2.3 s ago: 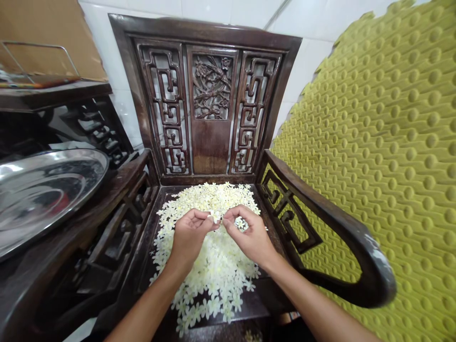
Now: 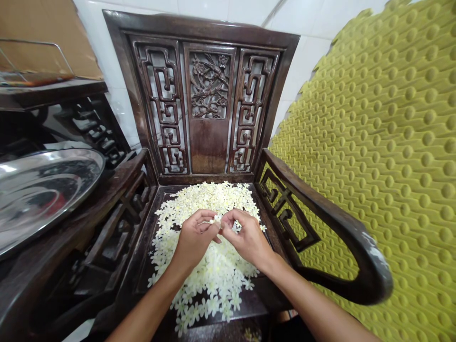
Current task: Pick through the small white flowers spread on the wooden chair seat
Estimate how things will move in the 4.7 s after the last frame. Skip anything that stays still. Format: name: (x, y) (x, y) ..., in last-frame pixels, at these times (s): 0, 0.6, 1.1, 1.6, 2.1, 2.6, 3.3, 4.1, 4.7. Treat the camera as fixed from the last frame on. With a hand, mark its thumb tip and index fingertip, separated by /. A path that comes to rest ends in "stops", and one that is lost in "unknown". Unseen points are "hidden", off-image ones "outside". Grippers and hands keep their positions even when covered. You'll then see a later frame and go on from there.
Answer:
small white flower: (217, 220) (218, 222) (219, 222) (211, 219) (209, 216) (217, 218) (222, 217) (231, 221) (226, 222)
left hand: (221, 222)/(217, 218) (212, 223)/(215, 223) (221, 223)/(221, 226) (207, 214)/(207, 219) (213, 215)/(211, 209) (217, 216)/(213, 204) (221, 219)/(214, 207) (236, 229)/(229, 222) (229, 228)/(225, 223)
right hand: (224, 224)/(223, 228) (229, 220)/(227, 223) (225, 224)/(224, 228) (232, 225)/(233, 230) (231, 218)/(229, 225) (223, 218)/(220, 226) (221, 221)/(222, 222) (236, 214)/(235, 224) (231, 216)/(231, 226)

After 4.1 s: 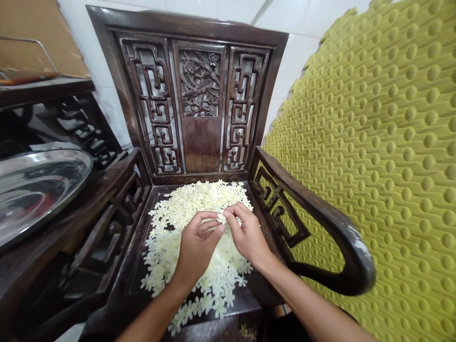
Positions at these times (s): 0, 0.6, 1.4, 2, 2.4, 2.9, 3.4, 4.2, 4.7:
small white flower: (221, 219) (217, 219) (214, 220) (216, 224) (216, 226) (216, 226) (210, 221) stops
left hand: (226, 226)/(219, 219) (220, 225)/(215, 220) (216, 227)/(215, 223) (213, 225)/(216, 224) (216, 225)/(216, 227) (215, 228)/(215, 228) (208, 222)/(210, 224) (207, 219)/(204, 219) (206, 219)/(204, 220)
right hand: (227, 212)/(225, 221) (222, 214)/(221, 223) (218, 217)/(217, 226) (219, 217)/(217, 227) (219, 218)/(219, 228) (218, 218)/(218, 229) (213, 222)/(213, 225) (225, 218)/(226, 216) (217, 224)/(216, 222)

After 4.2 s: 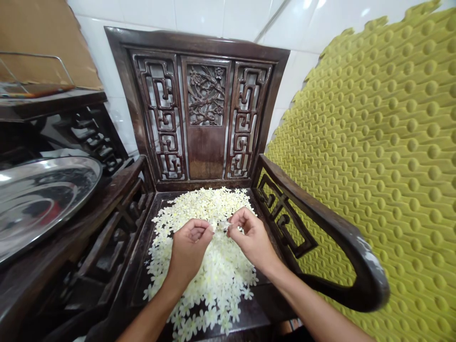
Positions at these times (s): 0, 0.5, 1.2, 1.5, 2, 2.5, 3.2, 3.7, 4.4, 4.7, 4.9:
left hand: (213, 228)/(211, 228) (213, 228)/(210, 229) (219, 229)/(213, 224) (215, 233)/(213, 223) (210, 224)/(208, 218) (214, 227)/(211, 228) (218, 232)/(218, 230) (219, 232)/(212, 233) (222, 234)/(218, 233) (225, 236)/(223, 233) (226, 237)/(223, 234)
right hand: (232, 227)/(233, 225) (223, 233)/(223, 232) (224, 228)/(220, 232) (220, 230)/(217, 235) (225, 221)/(226, 229) (223, 225)/(224, 228) (221, 228)/(218, 233) (220, 230)/(218, 236) (220, 233)/(218, 234) (227, 230)/(223, 233) (228, 231)/(224, 234)

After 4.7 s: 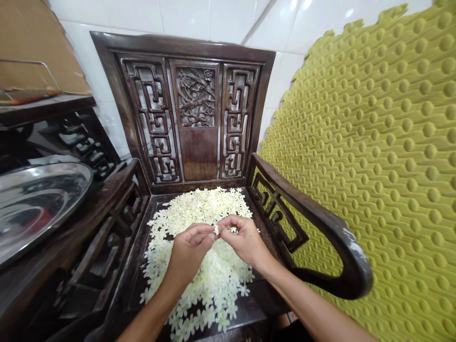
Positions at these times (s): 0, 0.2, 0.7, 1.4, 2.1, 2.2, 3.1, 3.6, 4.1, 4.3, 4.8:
left hand: (218, 234)/(216, 232) (219, 236)/(216, 233) (219, 236)/(216, 234) (210, 234)/(208, 235) (212, 235)/(212, 237) (213, 236)/(212, 238) (214, 237)/(213, 239) (214, 238)/(213, 243) (215, 235)/(213, 240) (215, 234)/(211, 238) (220, 236)/(215, 235)
right hand: (220, 228)/(216, 232) (221, 230)/(217, 233) (221, 231)/(217, 234) (219, 231)/(217, 233) (218, 235)/(214, 237) (218, 235)/(215, 237) (220, 234)/(219, 238) (220, 234)/(220, 242) (222, 231)/(223, 240) stops

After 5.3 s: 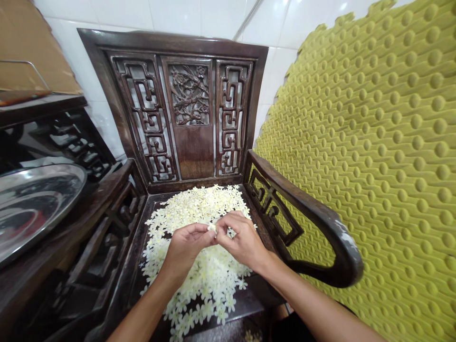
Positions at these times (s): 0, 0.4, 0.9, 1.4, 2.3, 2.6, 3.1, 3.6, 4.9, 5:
left hand: (215, 232)/(214, 233) (208, 225)/(203, 228) (213, 230)/(211, 232) (214, 231)/(214, 232) (213, 229)/(214, 234) (212, 230)/(211, 235) (209, 232)/(208, 234) (211, 230)/(210, 233) (216, 231)/(217, 232) (215, 231)/(217, 232)
right hand: (219, 229)/(219, 236) (226, 225)/(225, 231) (214, 227)/(211, 230) (221, 228)/(216, 232) (220, 228)/(217, 232) (220, 230)/(217, 234) (223, 226)/(223, 230) (214, 225)/(214, 228) stops

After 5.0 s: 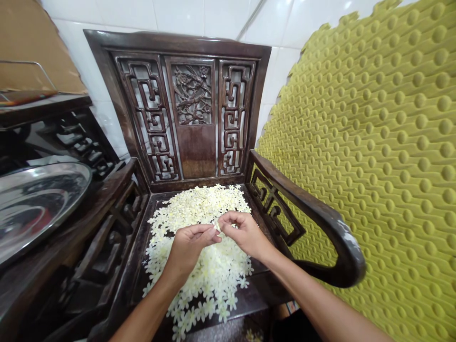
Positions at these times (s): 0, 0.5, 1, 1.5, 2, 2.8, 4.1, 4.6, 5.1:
left hand: (218, 230)/(219, 231) (215, 231)/(215, 236) (214, 231)/(215, 237) (214, 231)/(215, 236) (208, 226)/(207, 227) (219, 233)/(219, 233) (218, 232)/(214, 230) (216, 231)/(214, 229) (215, 229)/(214, 229)
right hand: (220, 225)/(218, 229) (221, 229)/(217, 234) (216, 231)/(214, 232) (220, 226)/(219, 232) (224, 221)/(228, 227) (220, 223)/(219, 231) stops

